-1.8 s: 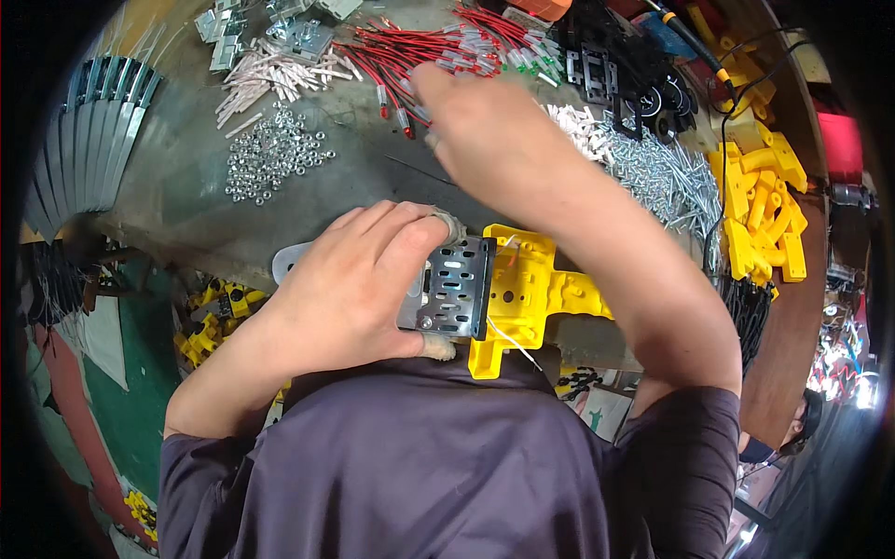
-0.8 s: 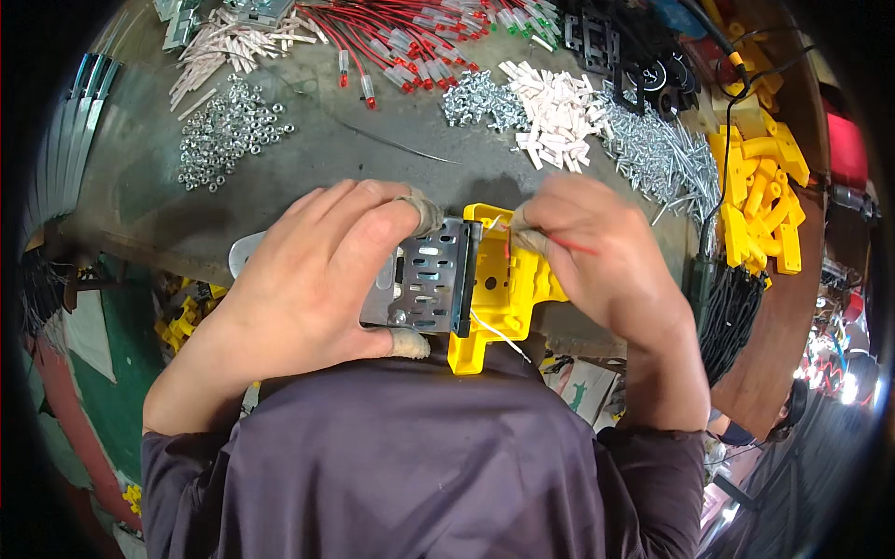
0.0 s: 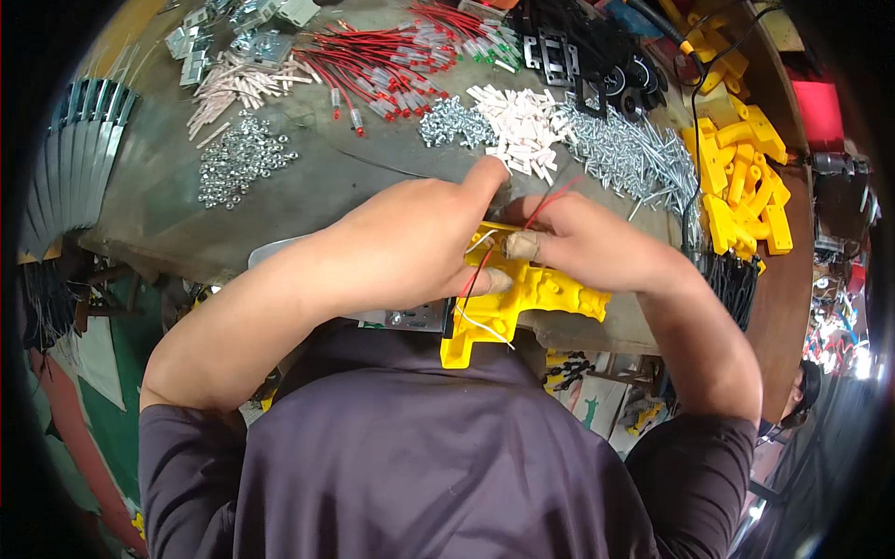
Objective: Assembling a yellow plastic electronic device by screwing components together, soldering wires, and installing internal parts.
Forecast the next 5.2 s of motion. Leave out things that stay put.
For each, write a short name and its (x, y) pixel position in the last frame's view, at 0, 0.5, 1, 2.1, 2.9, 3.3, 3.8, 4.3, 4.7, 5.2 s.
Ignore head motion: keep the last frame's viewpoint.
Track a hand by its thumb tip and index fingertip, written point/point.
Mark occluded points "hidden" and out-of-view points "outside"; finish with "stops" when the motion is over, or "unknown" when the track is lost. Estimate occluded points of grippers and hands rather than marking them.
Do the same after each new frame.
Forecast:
indicator light with red wires: (536, 212) (531, 218) (520, 210) (557, 211) (547, 204) (526, 215) (484, 226) (482, 233) stops
left hand: (487, 281)/(491, 184) (493, 286)/(479, 192) (466, 268)/(479, 186) (458, 232)/(521, 178) (456, 241)/(479, 178) (459, 231)/(456, 143) (469, 235)/(460, 146) (460, 234)/(460, 150) (467, 234)/(458, 157) (464, 239)/(465, 159)
right hand: (509, 243)/(510, 239) (492, 250)/(500, 245) (489, 252)/(489, 244) (546, 233)/(549, 228) (526, 228)/(527, 213) (519, 245)/(524, 221) (487, 251)/(483, 238) (489, 259)/(484, 248) (492, 262)/(487, 251) (499, 263)/(493, 244)

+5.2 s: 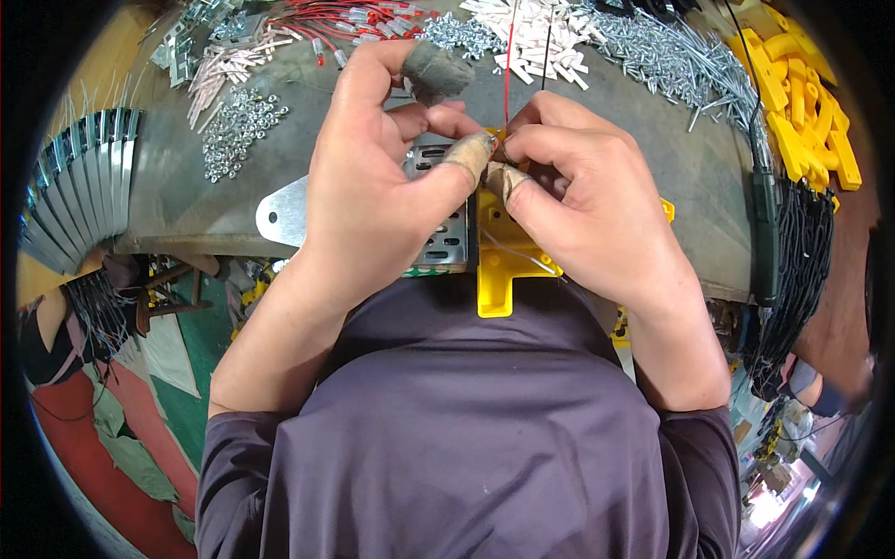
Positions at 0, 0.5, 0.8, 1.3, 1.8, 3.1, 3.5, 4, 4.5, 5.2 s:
yellow plastic housing with metal heating plate: (484, 224) (484, 224) (484, 224) (484, 224) (484, 224) (484, 224) (484, 224) (484, 224) (497, 195) (506, 249)
indicator light with red wires: (496, 147) (498, 152) (500, 164) (510, 179) (521, 178) (526, 155) (524, 156) (513, 176) (532, 163) (532, 163)
left hand: (471, 154)/(447, 61) (471, 155)/(449, 61) (457, 169)/(449, 68) (489, 195)/(506, 103) (480, 184)/(502, 130) (471, 193)/(468, 101) (467, 192)/(462, 104) (475, 201)/(461, 115) (508, 281)/(532, 272) (486, 195)/(442, 117)
right hand: (524, 180)/(516, 160) (521, 181)/(526, 162) (553, 174)/(547, 142) (551, 185)/(547, 157) (552, 204)/(539, 175) (560, 181)/(546, 140) (564, 164)/(559, 139) (542, 204)/(526, 168) (505, 93)/(522, 39) (535, 210)/(550, 126)

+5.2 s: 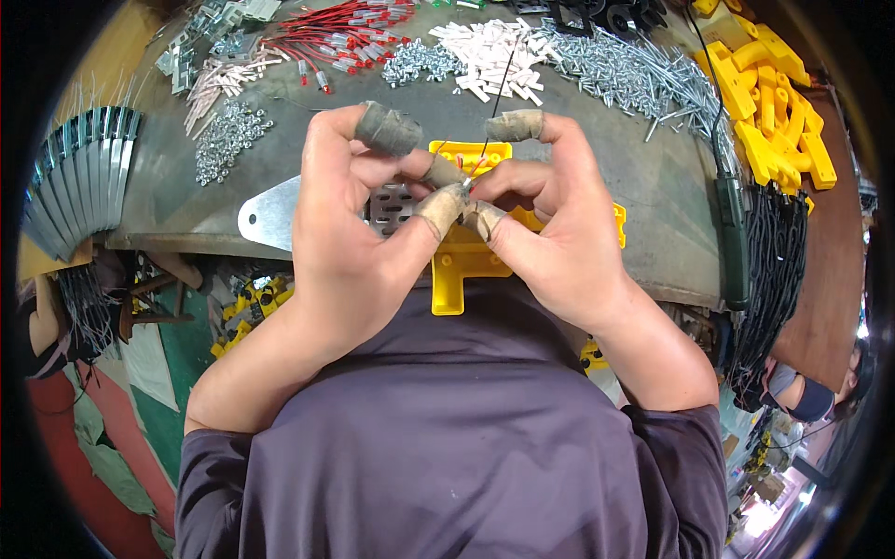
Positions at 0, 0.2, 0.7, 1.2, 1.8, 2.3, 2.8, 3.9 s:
yellow plastic housing with metal heating plate: (454, 249) (454, 249) (454, 249) (454, 249) (454, 249) (454, 249) (454, 249) (441, 215)
left hand: (439, 200)/(398, 129) (445, 199)/(398, 121) (435, 228)/(433, 152) (459, 228)/(465, 194) (450, 208)/(458, 174) (442, 216)/(438, 129) (440, 213)/(434, 129) (399, 225)/(377, 129)
right hand: (484, 213)/(498, 137) (492, 211)/(509, 138) (548, 202)/(536, 142) (534, 226)/(530, 211) (538, 222)/(525, 184) (538, 197)/(514, 188) (524, 183)/(520, 161) (606, 175)/(605, 148)

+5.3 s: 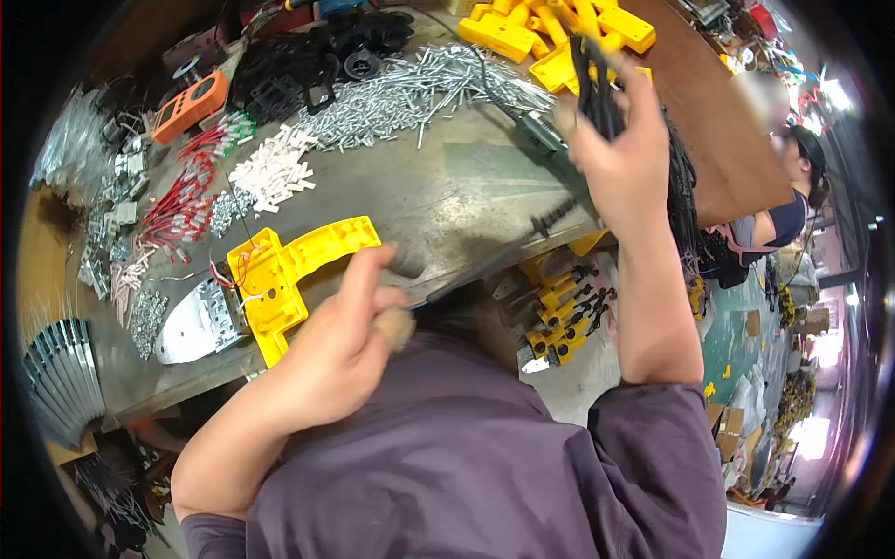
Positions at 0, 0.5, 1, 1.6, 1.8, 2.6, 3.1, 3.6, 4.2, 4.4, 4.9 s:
black power cord with blue and brown leads: (562, 212) (483, 244) (467, 230) (466, 223) (459, 220) (445, 204) (451, 206) (440, 208) (419, 204) (417, 203) (395, 208)
white insulating sleeve: hidden hidden hidden hidden hidden (253, 297) (100, 284) hidden hidden hidden hidden
white insulating sleeve: hidden hidden hidden hidden hidden hidden hidden (135, 297) (230, 298) (233, 300) (248, 309)
left hand: (404, 322)/(406, 269) (355, 315)/(306, 272) (325, 330)/(281, 283) (132, 323)/(113, 301) (128, 308)/(113, 287) (270, 306)/(232, 257) (106, 286)/(89, 267) (137, 299)/(118, 270) (239, 296)/(217, 237) (243, 299)/(219, 241) (263, 329)/(201, 295)
right hand: (560, 111)/(589, 64) (372, 333)/(363, 278) (378, 255)/(371, 252) (372, 264)/(373, 260) (373, 287)/(372, 281) (352, 293)/(338, 278) (366, 295)/(351, 281) (352, 291)/(338, 276) (330, 304)/(316, 284) (326, 306)/(312, 288) (315, 307)/(310, 290)

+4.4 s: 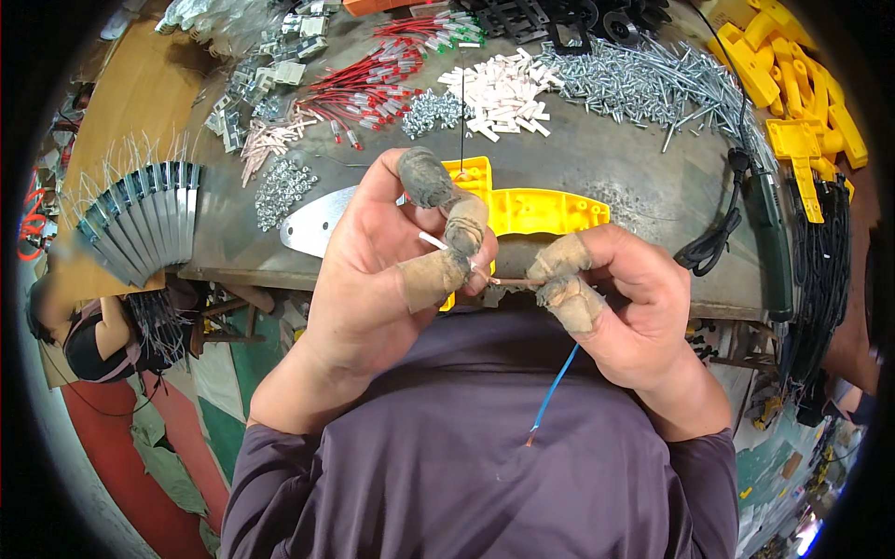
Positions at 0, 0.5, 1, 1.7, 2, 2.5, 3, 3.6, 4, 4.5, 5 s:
yellow plastic housing with metal heating plate: (473, 189) (473, 189) (473, 189) (473, 189) (473, 189) (410, 189) (431, 228) stops
black power cord with blue and brown leads: (696, 256) (684, 255) (670, 269) (691, 269) (676, 247) (645, 203) (625, 200) (616, 204) (628, 204) (635, 217) (665, 224)
white insulating sleeve: (447, 250) (453, 260) (458, 269) (494, 263) (504, 262) hidden hidden hidden hidden (440, 216) (463, 203)
left hand: (474, 265)/(442, 162) (456, 285)/(406, 228) (464, 283)/(432, 226) (385, 316)/(380, 303) (418, 288)/(392, 282) (451, 254)/(459, 202) (435, 231)/(400, 171) (442, 235)/(422, 188) (447, 239)/(462, 167) (433, 236)/(436, 176) (428, 213)/(429, 128)
right hand: (547, 298)/(542, 272) (530, 289)/(535, 270) (488, 323)/(508, 231) (532, 315)/(529, 304) (532, 284)/(528, 263) (522, 232)/(522, 215) (488, 234)/(481, 202) (481, 256)/(495, 240) (495, 257)/(478, 223) (498, 244)/(482, 206) (535, 212)/(522, 179)

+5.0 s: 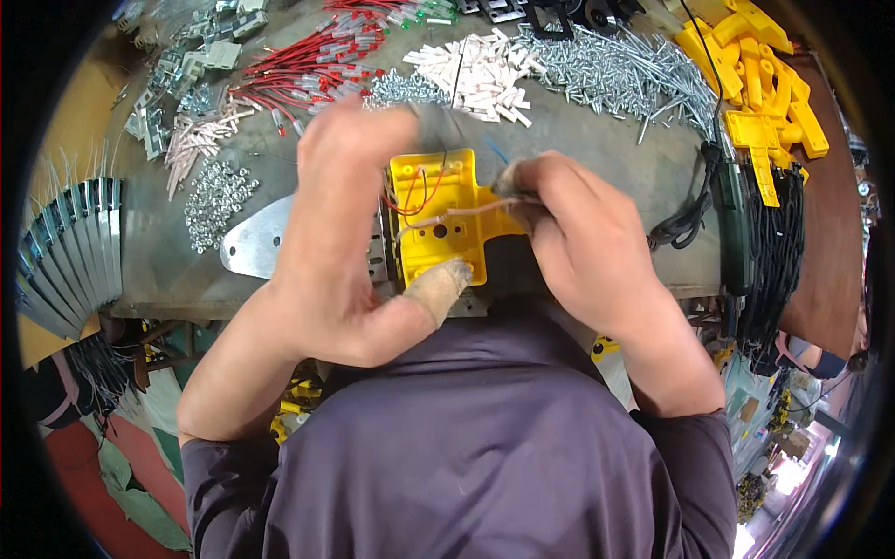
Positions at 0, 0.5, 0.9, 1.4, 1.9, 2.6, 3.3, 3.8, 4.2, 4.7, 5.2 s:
black power cord with blue and brown leads: (671, 231) (672, 212) (667, 211) (563, 227) (695, 200) (695, 192) (691, 199) (595, 219) (638, 227) (632, 220) (632, 220)
soldering iron with black and orange handle: hidden hidden hidden hidden hidden hidden hidden hidden outside outside (792, 153)
thin solder wire: (323, 160) (323, 160) (323, 160) (323, 160) (323, 160) (323, 160) (323, 160) (323, 160) (323, 160) (323, 160) (302, 144)
left hand: (416, 221)/(432, 117) (482, 122)/(470, 48) (477, 139)/(463, 45) (478, 183)/(535, 74) (491, 184)/(472, 114) (483, 172)/(470, 106) (479, 167)/(469, 114) (473, 155)/(463, 101) (483, 176)/(463, 120) (282, 144)/(283, 95) (288, 156)/(269, 140)
right hand: (528, 211)/(521, 177) (512, 174)/(527, 142) (505, 185)/(513, 151) (582, 163)/(558, 143) (556, 160)/(559, 148) (553, 170)/(545, 128) (552, 168)/(544, 138) (563, 137)/(556, 109) (535, 66)/(531, 36) unknown

